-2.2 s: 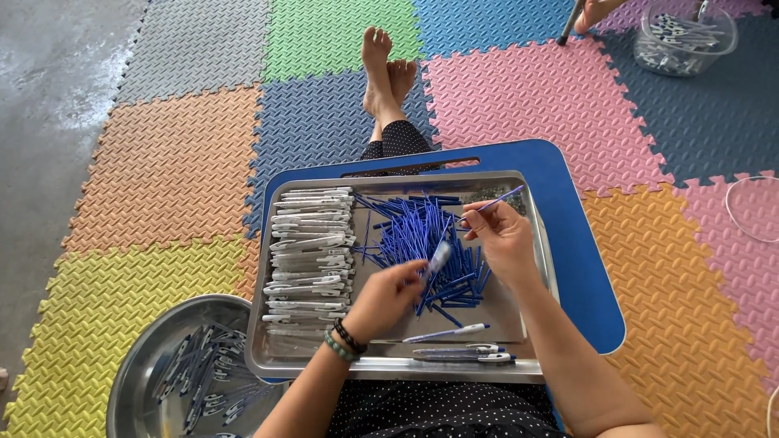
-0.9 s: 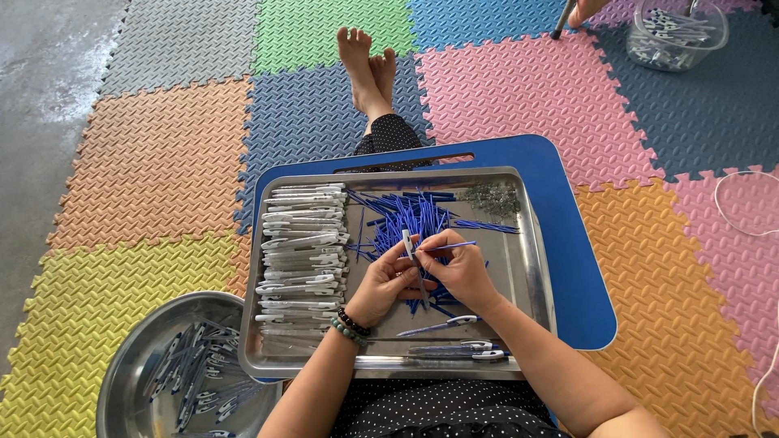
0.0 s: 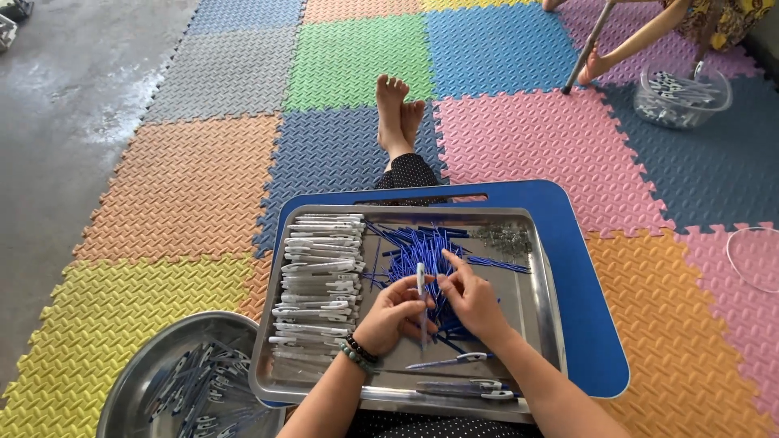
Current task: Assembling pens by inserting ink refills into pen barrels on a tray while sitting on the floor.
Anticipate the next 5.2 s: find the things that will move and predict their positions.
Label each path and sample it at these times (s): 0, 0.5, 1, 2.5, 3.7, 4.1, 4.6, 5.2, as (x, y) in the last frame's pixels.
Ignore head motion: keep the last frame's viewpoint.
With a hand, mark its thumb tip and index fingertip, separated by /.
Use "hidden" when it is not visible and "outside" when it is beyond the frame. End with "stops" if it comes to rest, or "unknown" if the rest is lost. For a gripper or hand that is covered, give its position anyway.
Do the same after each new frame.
thin blue ink refill: (441, 277) (466, 266) (492, 254) (457, 271) (547, 231) (561, 234) (563, 236) (555, 234)
white and clear pen barrel: (422, 302) (434, 324) (436, 337) (410, 309) (411, 312) (357, 275) hidden hidden
white and clear pen barrel: (448, 361) (448, 361) (448, 361) (448, 361) (448, 361) (448, 361) (448, 361) (463, 367)
left hand: (422, 303)/(429, 276) (433, 325)/(450, 305) (431, 338)/(453, 301) (402, 297)/(416, 296) (412, 300)/(415, 292) (353, 280)/(366, 266) (327, 286)/(336, 275) (460, 368)/(454, 363)
right hand: (441, 279)/(444, 250) (449, 272)/(441, 280) (508, 242)/(495, 241) (460, 268)/(451, 271) (537, 228)/(536, 233) (554, 229)/(548, 232) (557, 230)/(550, 234) (549, 233)/(544, 235)

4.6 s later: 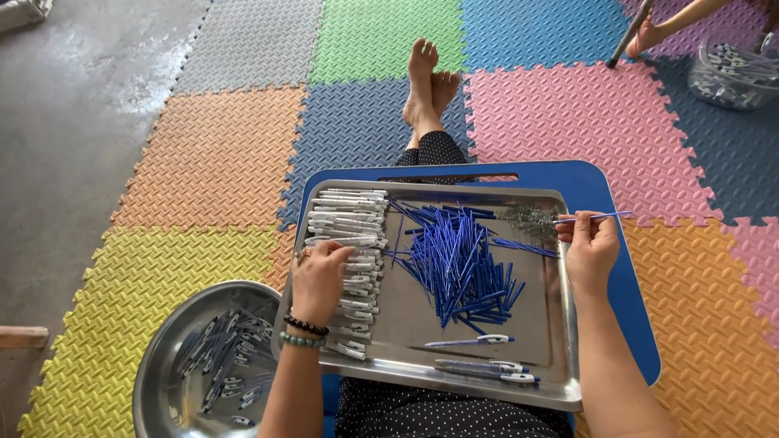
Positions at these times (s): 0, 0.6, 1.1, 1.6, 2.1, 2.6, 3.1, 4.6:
thin blue ink refill: (593, 218) (584, 215) (588, 214) (483, 253) (476, 261) (477, 266) (488, 257) (500, 230)
white and clear pen barrel: (469, 342) (479, 345) (473, 311) (439, 275) (440, 276) (441, 277) (443, 277) (445, 318)
left hand: (344, 262)/(354, 251) (476, 348)/(470, 343) (480, 316)/(485, 309) (436, 273)/(433, 247) (436, 277)/(434, 250) (437, 280)/(434, 250) (439, 275)/(435, 251) (446, 312)/(456, 285)
right hand: (586, 211)/(579, 215) (577, 215)/(572, 216) (573, 214)/(576, 213) (455, 259)/(458, 257) (447, 265)/(450, 261) (443, 270)/(449, 265) (455, 252)/(463, 245) (517, 216)/(504, 215)

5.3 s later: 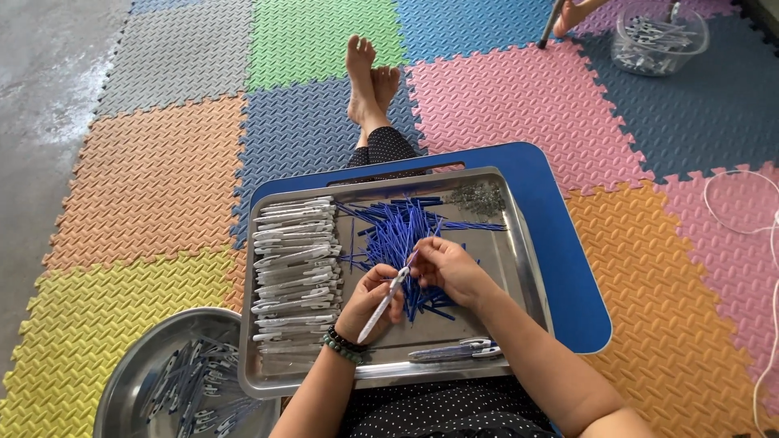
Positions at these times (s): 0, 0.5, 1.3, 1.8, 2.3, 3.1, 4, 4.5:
thin blue ink refill: (416, 252) (419, 246) (495, 186) (513, 189) (529, 202) (523, 205) (434, 253) (432, 259)
white and clear pen barrel: (383, 304) (378, 305) (382, 297) (361, 265) hidden hidden hidden hidden
white and clear pen barrel: (452, 349) (452, 349) (452, 349) (452, 349) (452, 349) (446, 342) (397, 275) (398, 277)
left hand: (386, 284)/(393, 271) (381, 285)/(388, 271) (384, 277)/(390, 266) (361, 257)/(349, 229) (323, 264)/(323, 251) (453, 346)/(453, 341) (396, 277)/(392, 245) (398, 278)/(391, 246)
right hand: (422, 242)/(416, 248) (426, 238)/(414, 243) (496, 181)/(488, 186) (505, 185)/(498, 193) (526, 196)/(517, 203) (519, 200)/(512, 205) (403, 265)/(407, 258) (401, 270)/(405, 263)

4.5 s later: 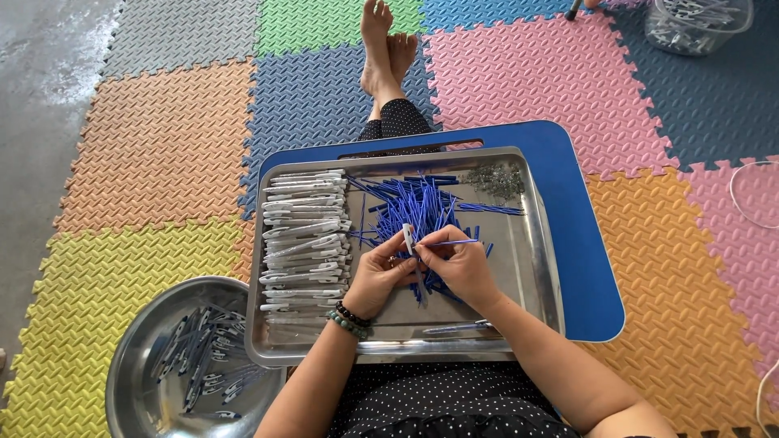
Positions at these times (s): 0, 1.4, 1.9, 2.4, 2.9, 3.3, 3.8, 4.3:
thin blue ink refill: (449, 243) (439, 233) (471, 226) (438, 234) (470, 206) (532, 180) (541, 181) (543, 185)
white and clear pen barrel: (415, 260) (425, 285) (422, 290) (420, 286) (403, 286) (404, 286) (406, 288) hidden
left hand: (413, 260)/(406, 227) (422, 286)/(431, 255) (423, 291)/(433, 248) (422, 283)/(424, 239) (410, 272)/(418, 250) (412, 269)/(421, 250) (415, 271)/(422, 251) (308, 227)/(320, 211)
right hand: (416, 253)/(421, 246) (441, 228)/(434, 233) (481, 201)/(471, 205) (440, 227)/(432, 229) (473, 204)/(469, 204) (522, 181)/(523, 182) (538, 177)/(537, 177) (539, 182)/(538, 181)

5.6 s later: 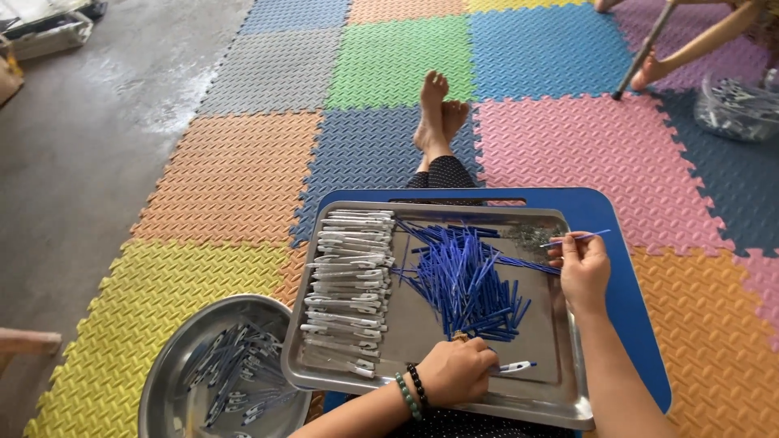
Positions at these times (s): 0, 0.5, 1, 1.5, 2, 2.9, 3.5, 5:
thin blue ink refill: (576, 238) (512, 252) (474, 268) (481, 281) (464, 303) hidden hidden (464, 281)
white and clear pen barrel: (494, 370) (439, 288) (443, 296) (444, 295) (440, 293) (452, 319) (457, 321) (454, 331)
left hand: (482, 375)/(491, 367) (436, 287)/(433, 263) (443, 298)/(437, 274) (444, 298)/(437, 275) (444, 301)/(434, 277) (456, 325)/(454, 299) (453, 331)/(460, 308) (455, 334)/(460, 284)
right hand: (567, 240)/(568, 237) (497, 256)/(506, 250) (452, 283)/(460, 274) (447, 286)/(454, 283) (446, 294)/(446, 290) (460, 275)/(459, 284) (475, 270)/(461, 275) (462, 286)/(452, 281)

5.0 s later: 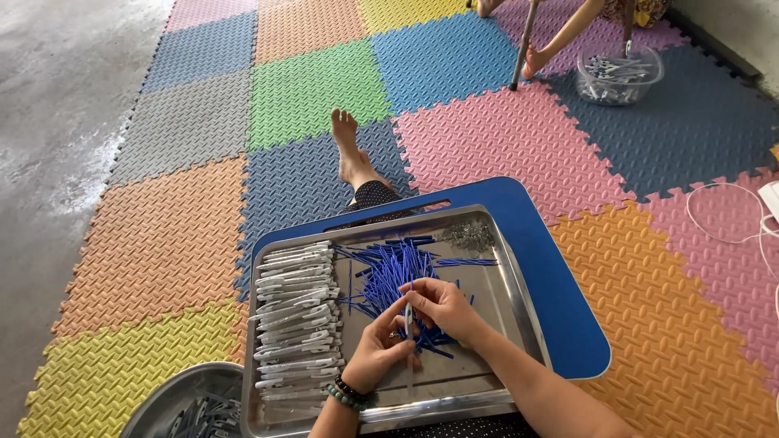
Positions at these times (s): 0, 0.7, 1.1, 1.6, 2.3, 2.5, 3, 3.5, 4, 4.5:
thin blue ink refill: (410, 292) (417, 293) (418, 294) (429, 276) (502, 224) (508, 223) (483, 232) (496, 232) (499, 237) (504, 223)
white and clear pen barrel: (409, 343) (395, 354) (379, 348) (368, 341) (375, 346) (376, 346) (377, 347) (362, 315) hidden hidden
left hand: (412, 345)/(409, 295) (397, 332)/(402, 318) (381, 325)/(388, 324) (371, 314)/(377, 311) (377, 319)/(381, 315) (379, 320)/(383, 315) (379, 321)/(383, 315) (366, 306)/(361, 277) (321, 288)/(313, 266) (166, 312)/(136, 299)
right hand: (408, 297)/(400, 295) (415, 292)/(411, 297) (419, 291)/(414, 289) (432, 271)/(434, 269) (506, 220)/(506, 219) (512, 218)/(513, 217) (472, 232)/(476, 234) (491, 230)/(496, 231) (494, 235)/(497, 236) (501, 219)/(503, 217)

